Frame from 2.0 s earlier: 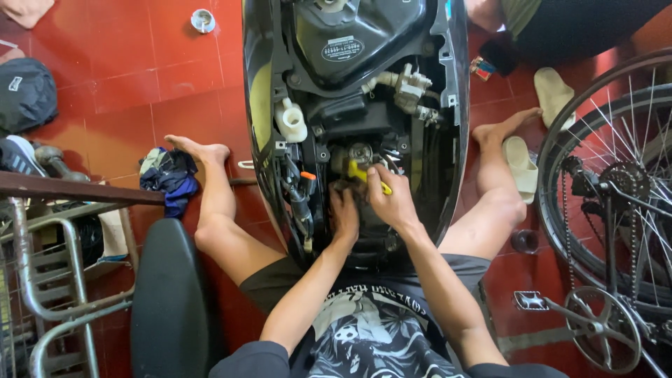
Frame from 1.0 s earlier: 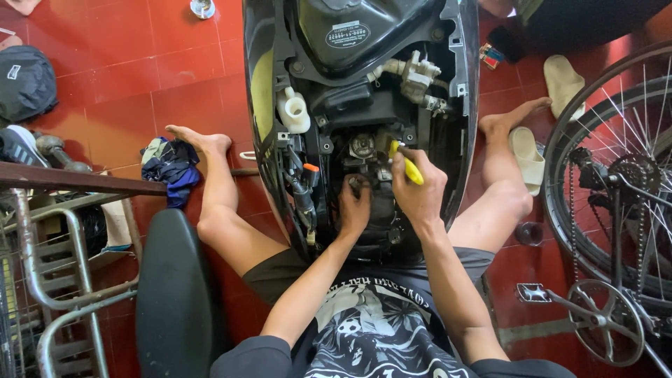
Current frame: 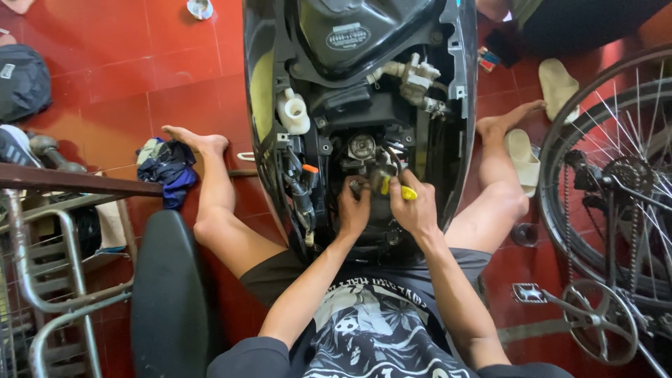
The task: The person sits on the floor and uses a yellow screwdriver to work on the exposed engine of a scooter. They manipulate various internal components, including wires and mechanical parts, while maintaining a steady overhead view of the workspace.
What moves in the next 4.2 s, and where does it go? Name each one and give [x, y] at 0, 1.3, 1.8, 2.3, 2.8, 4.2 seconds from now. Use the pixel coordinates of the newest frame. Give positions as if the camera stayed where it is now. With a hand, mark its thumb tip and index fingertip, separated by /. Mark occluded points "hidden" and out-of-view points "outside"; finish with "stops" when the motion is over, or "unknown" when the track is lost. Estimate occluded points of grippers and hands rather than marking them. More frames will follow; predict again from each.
yellow-handled brush: [394, 187] [395, 174] [394, 170] [378, 178] [397, 170] [375, 177]
right hand: [395, 179]/[395, 188] [396, 170]/[391, 174] [393, 165]/[387, 170] [372, 173]/[375, 181] [392, 160]/[391, 168] [357, 175]/[366, 173]

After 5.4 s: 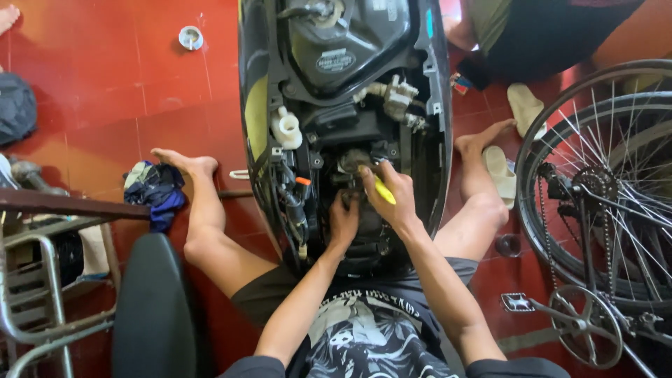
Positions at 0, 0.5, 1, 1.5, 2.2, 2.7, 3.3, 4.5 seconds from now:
yellow-handled brush: [376, 183] [358, 171] [350, 171] [364, 174] [368, 167] [362, 168] [363, 167] [344, 183]
left hand: [355, 195]/[355, 194] [362, 190]/[349, 173] [364, 198]/[341, 170] [363, 195]/[340, 167] [361, 198]/[340, 169] [360, 197]/[340, 169] [365, 197]/[340, 168] [366, 197]/[344, 172]
right hand: [365, 172]/[372, 179] [342, 167]/[351, 163] [333, 170]/[345, 163] [357, 163]/[358, 165] [359, 157]/[360, 159] [345, 159]/[350, 158] [351, 154]/[355, 153] [330, 175]/[338, 174]

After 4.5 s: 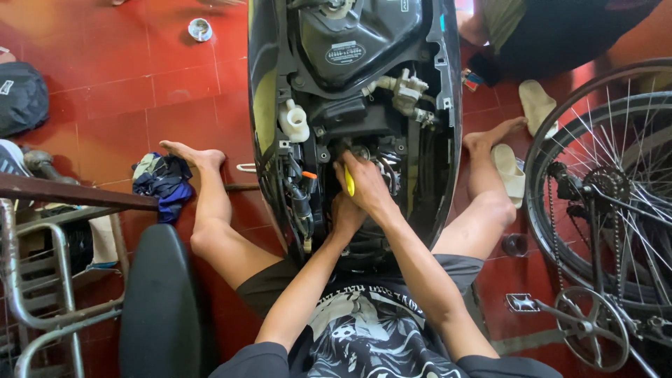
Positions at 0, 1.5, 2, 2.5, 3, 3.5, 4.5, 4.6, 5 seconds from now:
yellow-handled brush: [348, 176] [347, 150] [371, 159] [364, 145] [362, 156] [380, 160] [359, 167] [357, 160] [355, 168]
right hand: [333, 168]/[341, 166] [327, 146]/[335, 141] [362, 147]/[366, 142] [357, 135]/[354, 136] [366, 164]/[364, 145] [383, 168]/[382, 153] [364, 166]/[353, 159] [364, 159]/[355, 152] [360, 171]/[350, 161]

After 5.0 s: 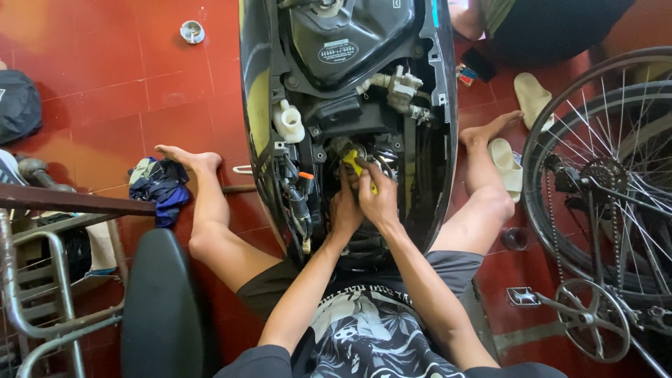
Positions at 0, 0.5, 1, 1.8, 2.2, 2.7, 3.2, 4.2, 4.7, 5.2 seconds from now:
yellow-handled brush: [357, 168] [360, 161] [369, 164] [376, 164] [361, 171] [370, 162] [371, 164] [379, 160] [365, 163] [374, 162]
left hand: [370, 197]/[341, 165] [373, 195]/[346, 163] [367, 192]/[342, 162] [369, 194]/[344, 162] [372, 194]/[361, 182] [366, 191]/[344, 162] [370, 190]/[351, 175] [365, 187]/[359, 183] stops
right hand: [361, 171]/[352, 161] [354, 164]/[353, 152] [372, 167]/[366, 153] [365, 158]/[374, 151] [350, 170]/[350, 161] [362, 158]/[357, 153] [364, 157]/[362, 150] [368, 148]/[364, 150] [348, 155]/[355, 157] [361, 153]/[363, 153]

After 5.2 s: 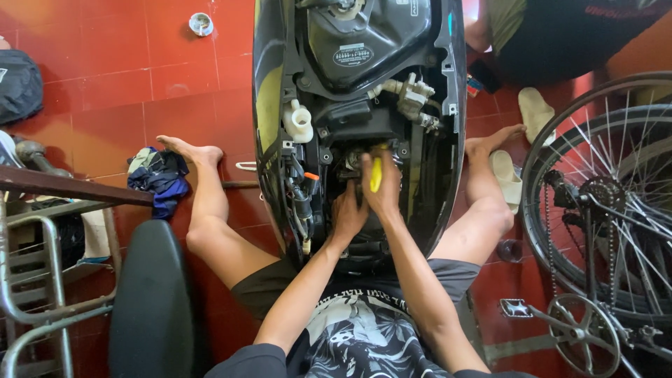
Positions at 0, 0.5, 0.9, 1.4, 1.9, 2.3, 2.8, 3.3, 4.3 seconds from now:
yellow-handled brush: [377, 166] [372, 170] [348, 178] [359, 166] [379, 170] [364, 162] [359, 154] [362, 154] [367, 160]
right hand: [364, 156]/[366, 156] [361, 165]/[358, 166] [337, 180]/[343, 174] [351, 173]/[348, 164] [365, 168]/[367, 157] [353, 160]/[352, 146] [349, 156]/[353, 150] [353, 159]/[355, 147] [356, 149]/[362, 153]

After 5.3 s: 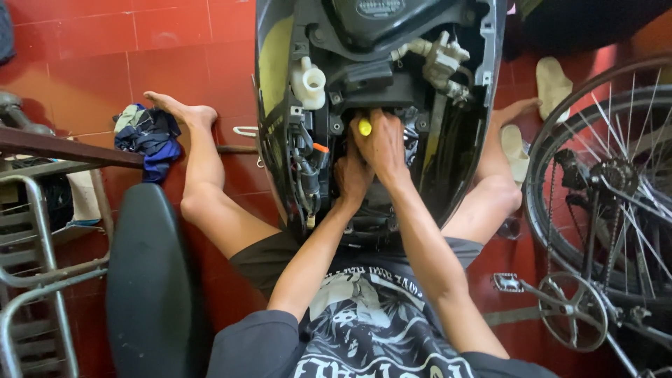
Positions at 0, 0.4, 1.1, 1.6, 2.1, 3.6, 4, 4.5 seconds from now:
yellow-handled brush: [364, 126] [369, 127] [354, 125] [398, 138] [368, 123] [373, 140] [395, 169] [402, 172]
left hand: [376, 154]/[359, 136] [375, 151]/[356, 130] [374, 154]/[353, 133] [374, 146]/[354, 125] [371, 147]/[355, 126] [370, 155]/[351, 133] [369, 153]/[350, 126] [359, 146]/[350, 133]
right hand: [357, 117]/[367, 126] [351, 124]/[362, 127] [359, 134]/[365, 127] [390, 124]/[400, 128] [354, 127]/[356, 113] [359, 133]/[366, 130] [388, 157]/[393, 163] [397, 163]/[399, 161]

